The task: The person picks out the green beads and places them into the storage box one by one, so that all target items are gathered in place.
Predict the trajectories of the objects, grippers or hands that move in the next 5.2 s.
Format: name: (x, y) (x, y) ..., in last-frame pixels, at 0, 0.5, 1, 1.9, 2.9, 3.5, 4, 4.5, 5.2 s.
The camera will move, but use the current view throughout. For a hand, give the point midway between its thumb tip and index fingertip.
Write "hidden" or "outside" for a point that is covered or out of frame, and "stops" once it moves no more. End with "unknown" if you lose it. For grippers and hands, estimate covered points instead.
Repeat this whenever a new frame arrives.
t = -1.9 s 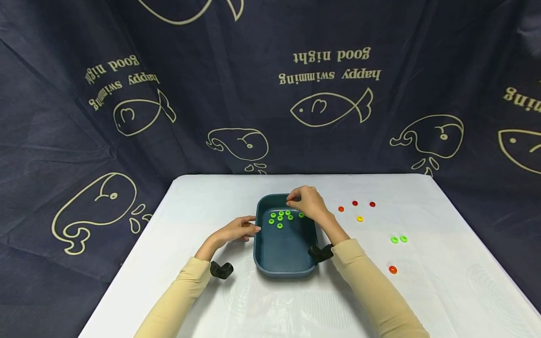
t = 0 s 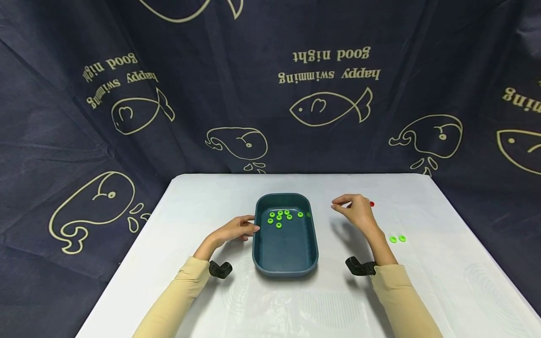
green bead: (393, 239) hidden hidden hidden (390, 236) (380, 223) (367, 212) (340, 203) (301, 200)
right hand: (334, 205) (351, 209) (365, 217) (391, 234) (391, 238) (381, 222) (367, 212) (340, 203) (300, 201)

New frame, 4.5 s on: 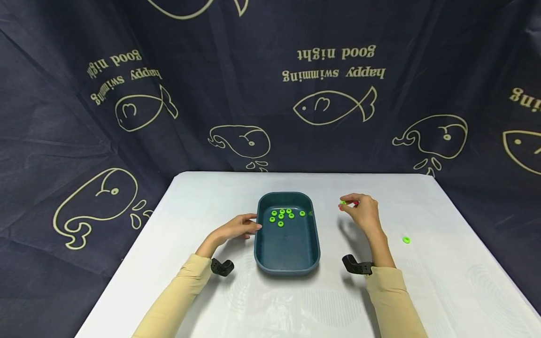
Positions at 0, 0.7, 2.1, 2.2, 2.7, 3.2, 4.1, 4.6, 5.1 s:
green bead: (343, 203) (304, 199) (288, 222) stops
right hand: (343, 203) (302, 200) (285, 217) (285, 215) (286, 207) (294, 199) (315, 198) (334, 202) (352, 210)

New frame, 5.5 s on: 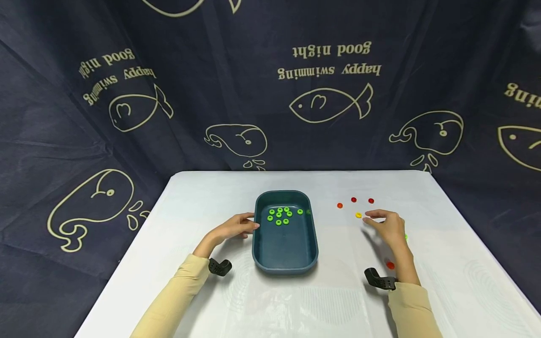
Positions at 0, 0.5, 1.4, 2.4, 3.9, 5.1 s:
green bead: (406, 237) (406, 237) (406, 237) (398, 232) (341, 195) (282, 194)
right hand: (368, 217) (385, 225) (403, 236) (400, 232) (340, 194) (281, 195)

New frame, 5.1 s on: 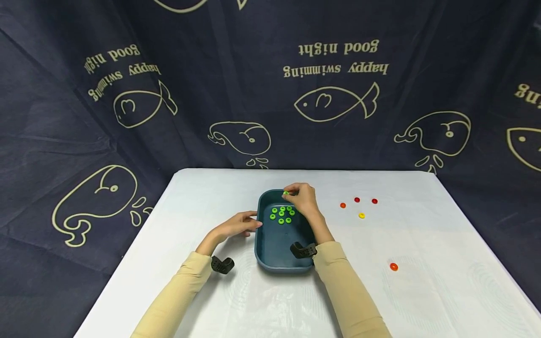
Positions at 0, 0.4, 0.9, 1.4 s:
green bead: (286, 193) (273, 202) (268, 212) (269, 213)
right hand: (284, 194) (271, 203) (266, 211) (267, 212)

